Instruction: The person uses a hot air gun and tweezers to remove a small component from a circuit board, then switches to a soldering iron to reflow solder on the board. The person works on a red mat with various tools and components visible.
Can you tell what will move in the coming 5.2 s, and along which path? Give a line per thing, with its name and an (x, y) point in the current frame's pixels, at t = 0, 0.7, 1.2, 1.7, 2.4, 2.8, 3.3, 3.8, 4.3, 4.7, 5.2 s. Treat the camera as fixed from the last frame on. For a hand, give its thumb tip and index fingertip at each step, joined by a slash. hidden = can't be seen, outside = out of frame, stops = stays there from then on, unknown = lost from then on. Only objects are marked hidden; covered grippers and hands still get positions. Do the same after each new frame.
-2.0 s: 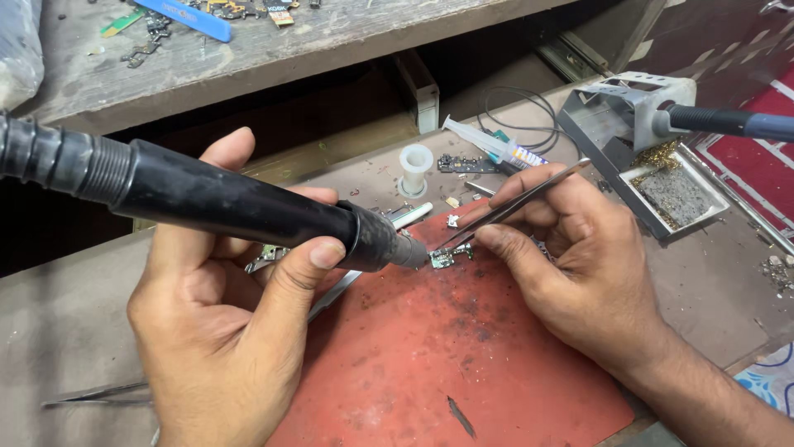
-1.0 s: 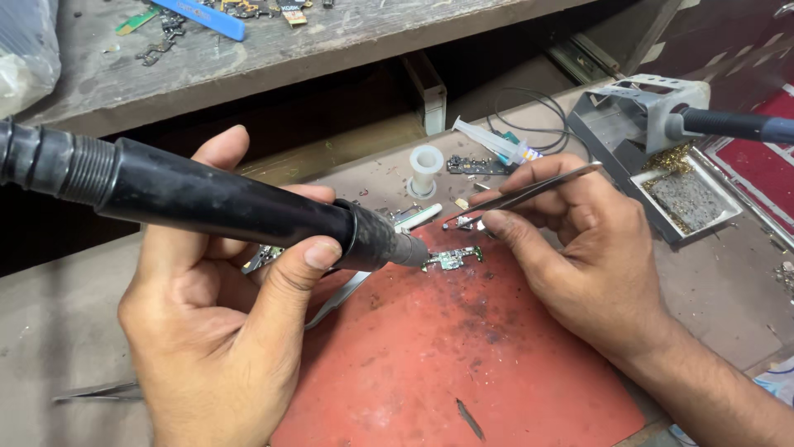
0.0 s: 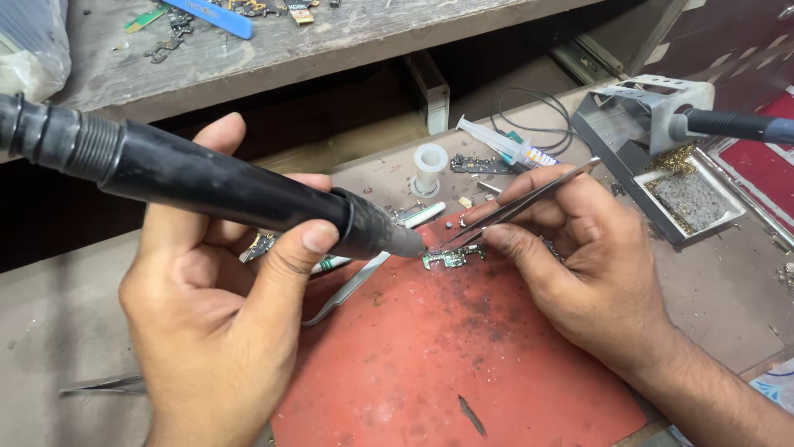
black hot air gun: (221, 189) (240, 197) (246, 199) (233, 197) (229, 194) (231, 194) (233, 195) (244, 198) (235, 196) (243, 198) (227, 196)
left hand: (323, 226)/(235, 125) (336, 231)/(251, 129) (341, 233)/(255, 132) (332, 232)/(245, 132) (328, 228)/(241, 128) (329, 229)/(241, 128) (332, 229)/(245, 129) (337, 233)/(251, 129) (331, 231)/(245, 129) (338, 232)/(250, 132) (325, 230)/(240, 132)

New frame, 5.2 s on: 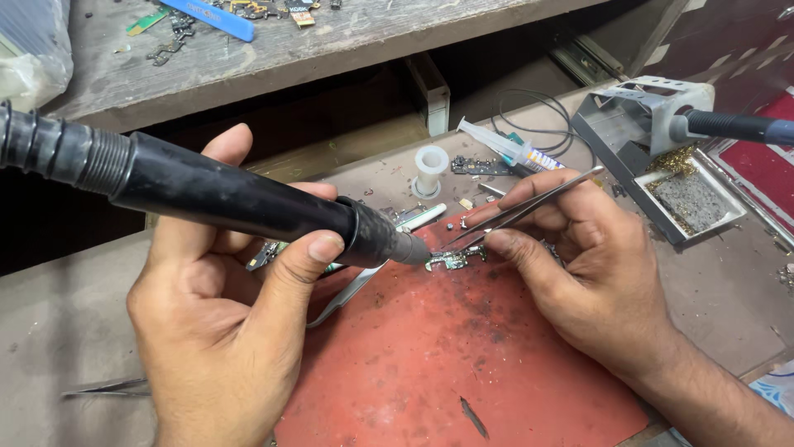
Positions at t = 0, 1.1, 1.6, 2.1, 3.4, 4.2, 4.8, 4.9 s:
black hot air gun: (228, 199) (232, 197) (228, 196) (226, 197) (225, 199) (229, 203) (253, 208) (261, 207)
straight metal tweezers: (524, 207) (521, 207) (519, 206) (520, 205) (519, 205) (535, 196) (545, 192) (542, 194)
left hand: (326, 233)/(241, 136) (328, 230)/(242, 131) (326, 232)/(240, 130) (326, 234)/(237, 133) (326, 232)/(235, 133) (326, 236)/(240, 137) (349, 235)/(266, 137) (353, 239)/(272, 146)
right hand: (504, 234)/(508, 201) (501, 232)/(505, 200) (502, 232)/(505, 201) (501, 233)/(504, 203) (501, 230)/(504, 204) (514, 219)/(522, 188) (521, 218)/(529, 184) (522, 220)/(527, 186)

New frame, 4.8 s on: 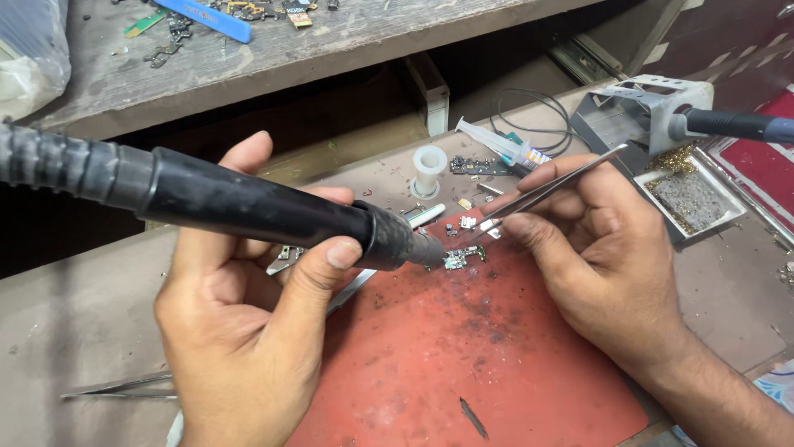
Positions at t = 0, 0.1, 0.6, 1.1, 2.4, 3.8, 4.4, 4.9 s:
black hot air gun: (251, 209) (258, 208) (260, 207) (267, 207) (263, 206) (264, 207) (263, 208) (257, 206)
left hand: (347, 235)/(263, 137) (352, 240)/(269, 147) (352, 235)/(276, 144) (356, 236)/(279, 141) (355, 235)/(278, 144) (353, 237)/(278, 146) (353, 237)/(275, 149) (346, 236)/(269, 144)

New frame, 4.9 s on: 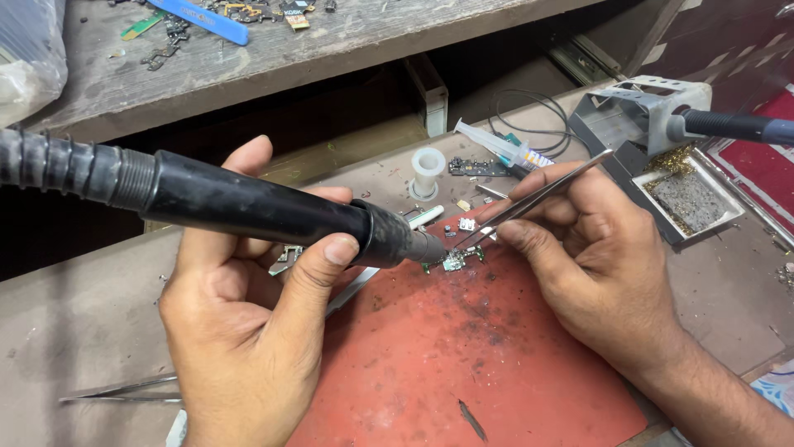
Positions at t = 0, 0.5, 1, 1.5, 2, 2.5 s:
black hot air gun: (253, 207) (254, 209) (246, 206) (224, 203) (223, 198) (157, 227)
straight metal tweezers: (535, 199) (545, 189) (562, 187) (560, 187) (582, 157) (534, 214)
left hand: (343, 237)/(266, 145) (343, 238)/(265, 150) (337, 236)/(261, 145) (325, 228)/(243, 139) (329, 225)/(247, 128) (300, 232)/(168, 165)
right hand: (517, 223)/(521, 194) (521, 215)/(529, 184) (530, 210)/(545, 180) (529, 215)/(541, 178) (558, 187)/(548, 135) (544, 231)/(547, 202)

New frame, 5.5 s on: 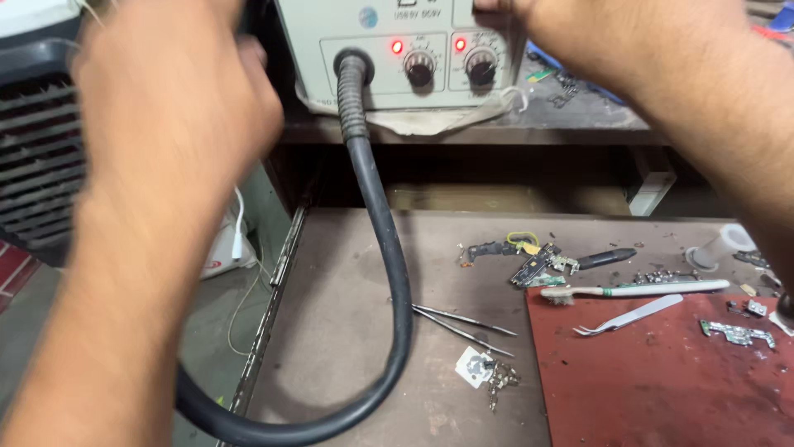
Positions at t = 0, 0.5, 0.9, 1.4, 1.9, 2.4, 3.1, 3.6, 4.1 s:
left hand: (243, 47)/(225, 3) (256, 78)/outside (260, 93)/(220, 3) (776, 144)/outside outside outside outside outside outside

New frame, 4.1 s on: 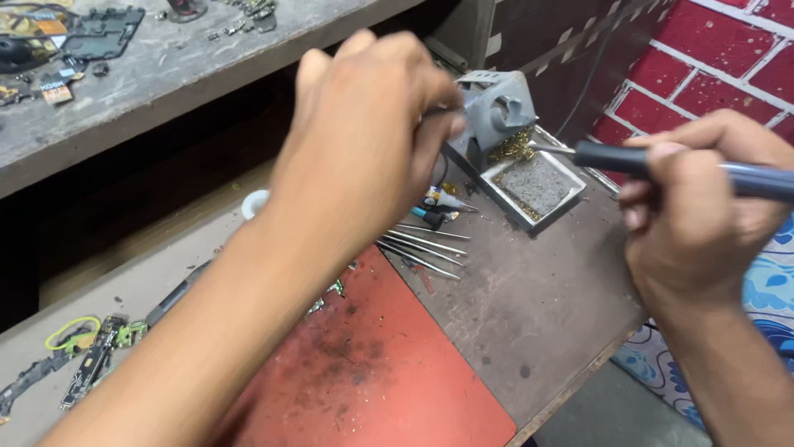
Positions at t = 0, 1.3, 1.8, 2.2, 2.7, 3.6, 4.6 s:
straight metal tweezers: (419, 247) hidden hidden (221, 256) (235, 275) stops
blue-handled soldering iron: (713, 174) (601, 217) (532, 243) (505, 279) (476, 288) (465, 293) (468, 296)
left hand: (435, 137)/(448, 124) (233, 311)/(261, 250) (226, 309)/(239, 264) (251, 286)/(246, 268) (264, 295)/(254, 287) stops
right hand: (666, 148)/(640, 165) (531, 210)/(512, 169) (467, 236)/(451, 200) (423, 290)/(410, 263) (405, 309)/(390, 283) (395, 313)/(387, 288) (390, 316)/(382, 291)

